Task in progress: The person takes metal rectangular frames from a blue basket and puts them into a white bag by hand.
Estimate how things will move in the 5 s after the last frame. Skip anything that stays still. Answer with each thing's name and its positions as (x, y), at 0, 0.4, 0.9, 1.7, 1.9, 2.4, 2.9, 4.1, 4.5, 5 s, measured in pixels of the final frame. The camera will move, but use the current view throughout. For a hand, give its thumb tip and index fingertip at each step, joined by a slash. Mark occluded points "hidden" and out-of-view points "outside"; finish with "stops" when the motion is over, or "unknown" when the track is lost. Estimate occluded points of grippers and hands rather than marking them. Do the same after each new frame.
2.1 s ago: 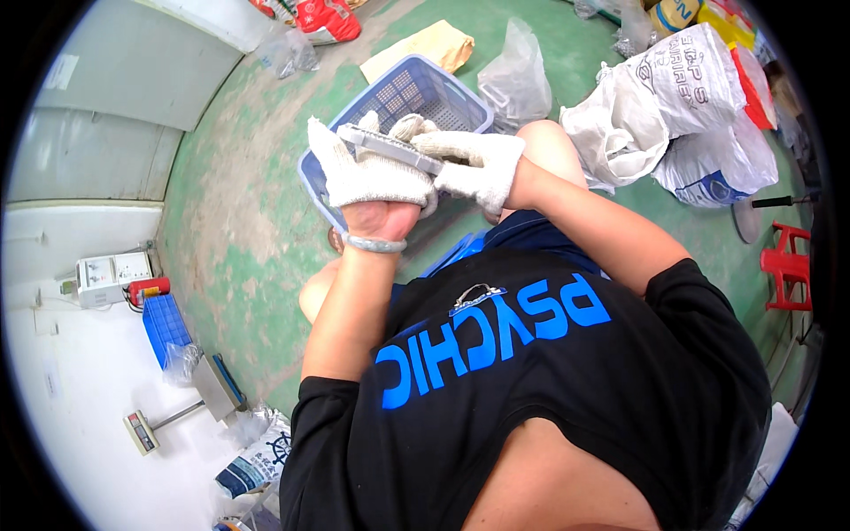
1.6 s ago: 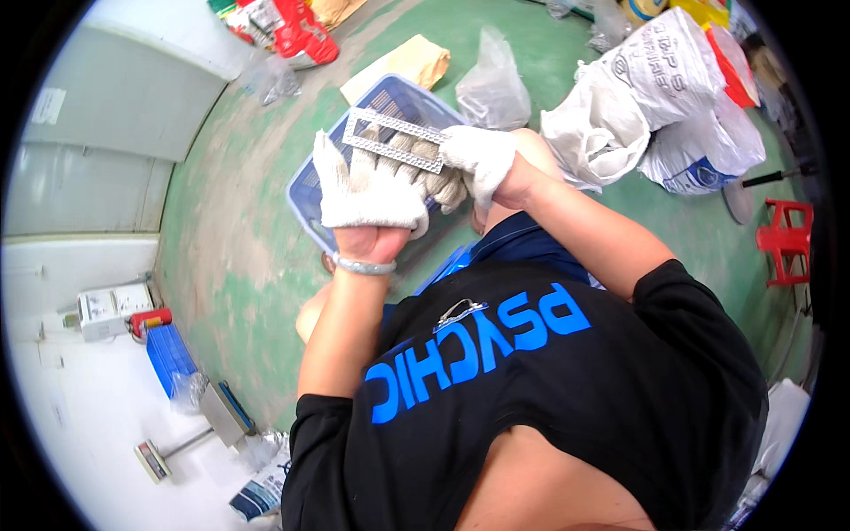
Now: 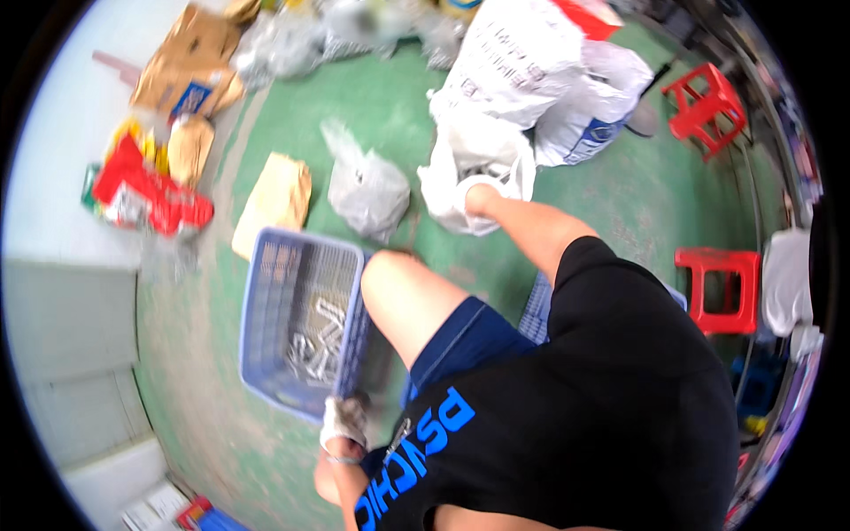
bunch of metal rectangular frames: hidden hidden hidden hidden hidden hidden hidden (318, 347) (294, 352) (285, 388)
metal rectangular frame: hidden hidden hidden hidden hidden hidden hidden hidden (289, 351) (267, 358)
left hand: (327, 396)/(344, 399) (320, 389)/(336, 393) (317, 386)/(329, 386) (255, 427)/(257, 415) (267, 429)/(252, 420) (281, 436)/(262, 423) (257, 432)/(264, 417) (272, 416)/(266, 405) (268, 399)/(275, 395) (273, 391)/(281, 368)
right hand: (468, 205)/(468, 200) (464, 184)/(468, 178) (379, 185)/(380, 162) (290, 361)/(307, 355) (303, 346)/(311, 346) (302, 376)/(313, 367) (317, 373)/(315, 342) (320, 367)/(320, 344) (286, 347)/(285, 347) (269, 370)/(261, 363)

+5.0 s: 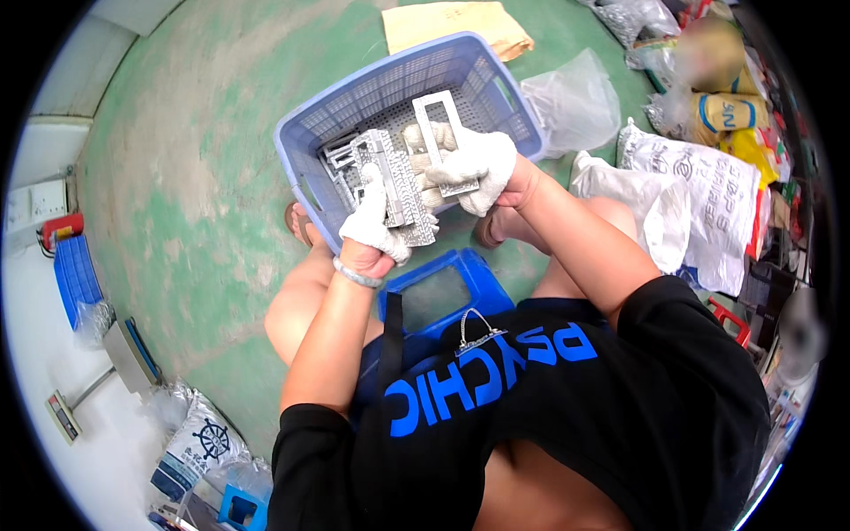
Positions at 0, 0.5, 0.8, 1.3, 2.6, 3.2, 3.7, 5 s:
bunch of metal rectangular frames: (394, 189) (425, 238) (458, 277) (474, 322) (518, 302) (543, 308) (530, 316) (526, 304)
metal rectangular frame: (445, 143) (589, 197) (626, 245) (574, 290) hidden hidden hidden hidden
metal rectangular frame: hidden hidden hidden hidden hidden (583, 303) (604, 282) hidden
left hand: (377, 177)/(410, 164) (379, 236)/(446, 203) (408, 283)/(484, 238) (409, 339)/(500, 277) (498, 315)/(541, 251) (538, 328)/(581, 261) (516, 345)/(576, 258) (538, 317)/(566, 249)
right hand: (440, 158)/(414, 138) (621, 151)/(544, 188) (672, 205)/(593, 229) (580, 284)/(663, 217) (678, 191)/(690, 183) (591, 341)/(576, 300) (627, 297)/(601, 296) (579, 321)/(554, 290)

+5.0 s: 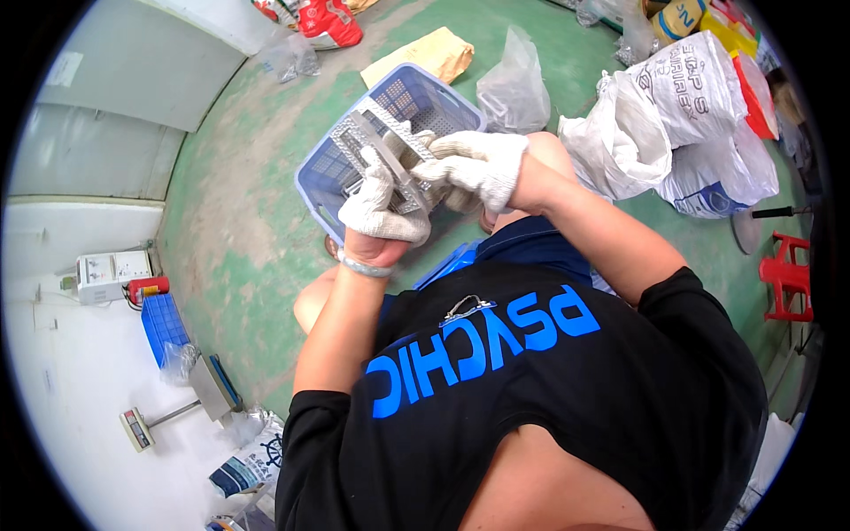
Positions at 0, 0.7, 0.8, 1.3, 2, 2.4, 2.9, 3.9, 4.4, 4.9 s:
bunch of metal rectangular frames: (379, 166) (357, 173) (357, 174) (366, 158) (402, 141) (555, 95) hidden hidden hidden hidden
metal rectangular frame: (402, 146) (426, 124) (429, 125) (435, 121) (416, 139) hidden hidden hidden hidden hidden
left hand: (375, 163)/(404, 134) (350, 168)/(376, 150) (347, 169)/(374, 150) (347, 156)/(395, 134) (401, 142)/(421, 121) (409, 150)/(420, 131) (359, 201)/(369, 211) (297, 197)/(309, 194) (289, 208)/(296, 199) (305, 229)/(299, 206)
right hand: (435, 172)/(421, 165) (440, 139)/(437, 139) (443, 136)/(438, 140) (466, 122)/(433, 144) (424, 165)/(429, 142) (562, 105)/(564, 100) (633, 108)/(632, 100) (422, 184)/(424, 177) (428, 216)/(430, 210) (391, 234)/(402, 220)

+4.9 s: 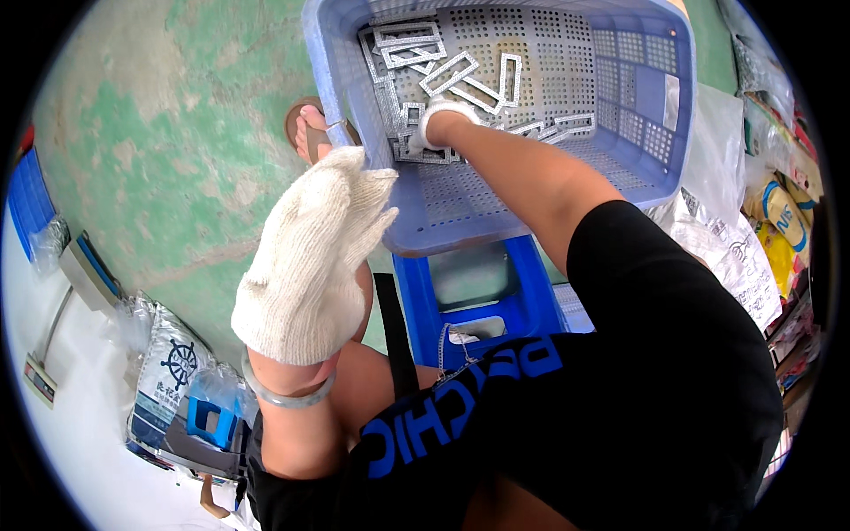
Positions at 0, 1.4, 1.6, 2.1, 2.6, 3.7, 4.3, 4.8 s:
bunch of metal rectangular frames: hidden hidden hidden (455, 149) (499, 113) (634, 500) (638, 509) (628, 502)
metal rectangular frame: hidden hidden hidden hidden hidden (612, 491) (588, 515) (629, 514)
left hand: (346, 239)/(345, 165) (287, 219)/(343, 159) (339, 236)/(343, 160) (337, 249)/(355, 152) (401, 142)/(417, 118) (615, 526)/(676, 483) outside/(673, 520) outside/(667, 514)
right hand: (418, 148)/(436, 122) (404, 173)/(416, 155) (416, 179)/(420, 159) (429, 170)/(425, 154) (510, 190)/(476, 154) (583, 490)/(639, 509) (610, 495)/(625, 520) (629, 500)/(662, 515)

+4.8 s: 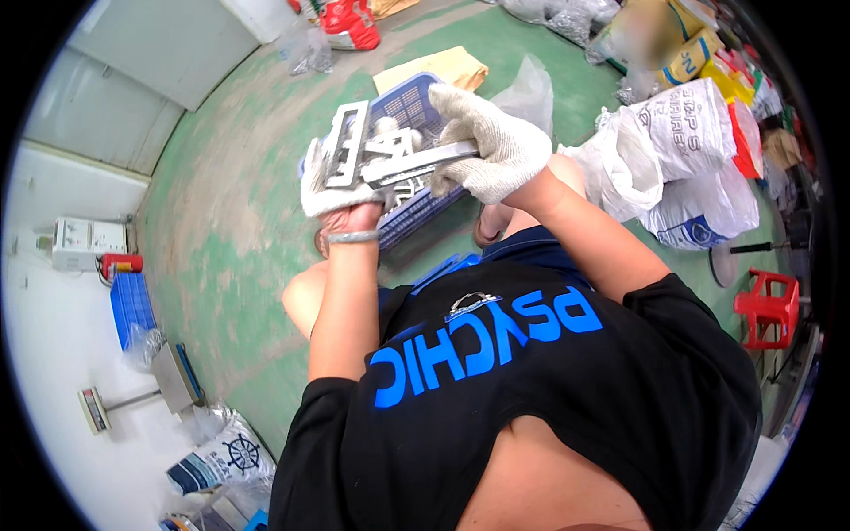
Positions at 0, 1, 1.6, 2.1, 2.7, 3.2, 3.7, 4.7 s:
bunch of metal rectangular frames: (356, 149) (376, 159) (403, 155) (401, 157) (428, 156) (424, 177) (418, 166) (421, 156)
metal rectangular frame: (421, 162) (525, 114) (615, 143) (630, 162) hidden hidden hidden hidden
metal rectangular frame: (347, 145) (362, 150) (389, 140) (390, 143) (419, 139) (415, 149) (434, 144) hidden
left hand: (308, 153)/(345, 120) (327, 145)/(370, 124) (358, 129)/(399, 117) (360, 131)/(398, 120) (374, 125)/(407, 114) (358, 124)/(414, 114) (355, 124)/(405, 117) (363, 115)/(407, 109)
right hand: (447, 175)/(425, 122) (565, 100)/(543, 97) (648, 141)/(636, 129) (645, 153)/(645, 157) (489, 99)/(472, 103) (444, 127)/(434, 132) (478, 132)/(457, 105) (570, 131)/(582, 108)

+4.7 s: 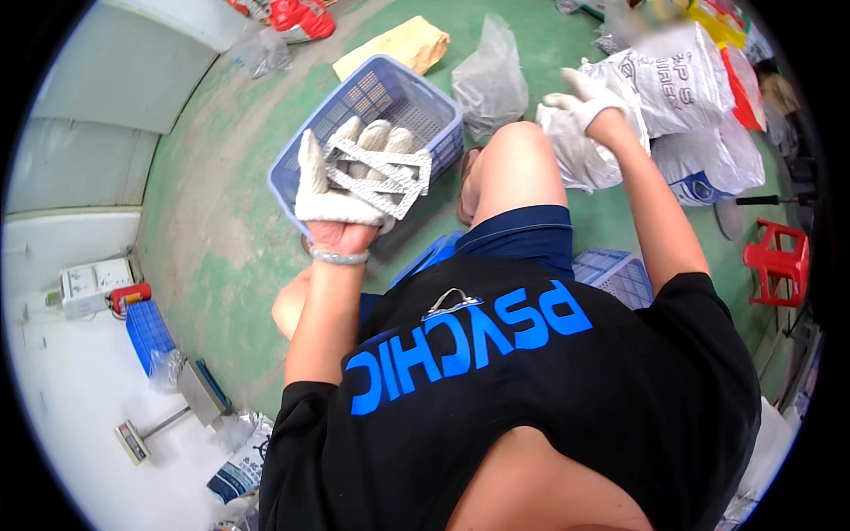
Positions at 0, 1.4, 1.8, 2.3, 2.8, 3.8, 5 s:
bunch of metal rectangular frames: (379, 173) (354, 180) (347, 189) (365, 169) (374, 156) (384, 157) (386, 165)
metal rectangular frame: hidden (357, 151) (364, 158) (366, 158) (377, 146) (389, 148) (401, 147)
left hand: (307, 144)/(354, 124) (285, 162)/(323, 133) (276, 163)/(320, 126) (288, 149)/(313, 110) (306, 133)/(322, 93) (329, 107)/(378, 89) (346, 103)/(381, 99)
right hand: (549, 103)/(559, 74) (397, 149)/(388, 139) (408, 173)/(392, 122) (394, 206)/(382, 140) (404, 193)/(389, 121) (394, 237)/(381, 155) (409, 181)/(400, 159)

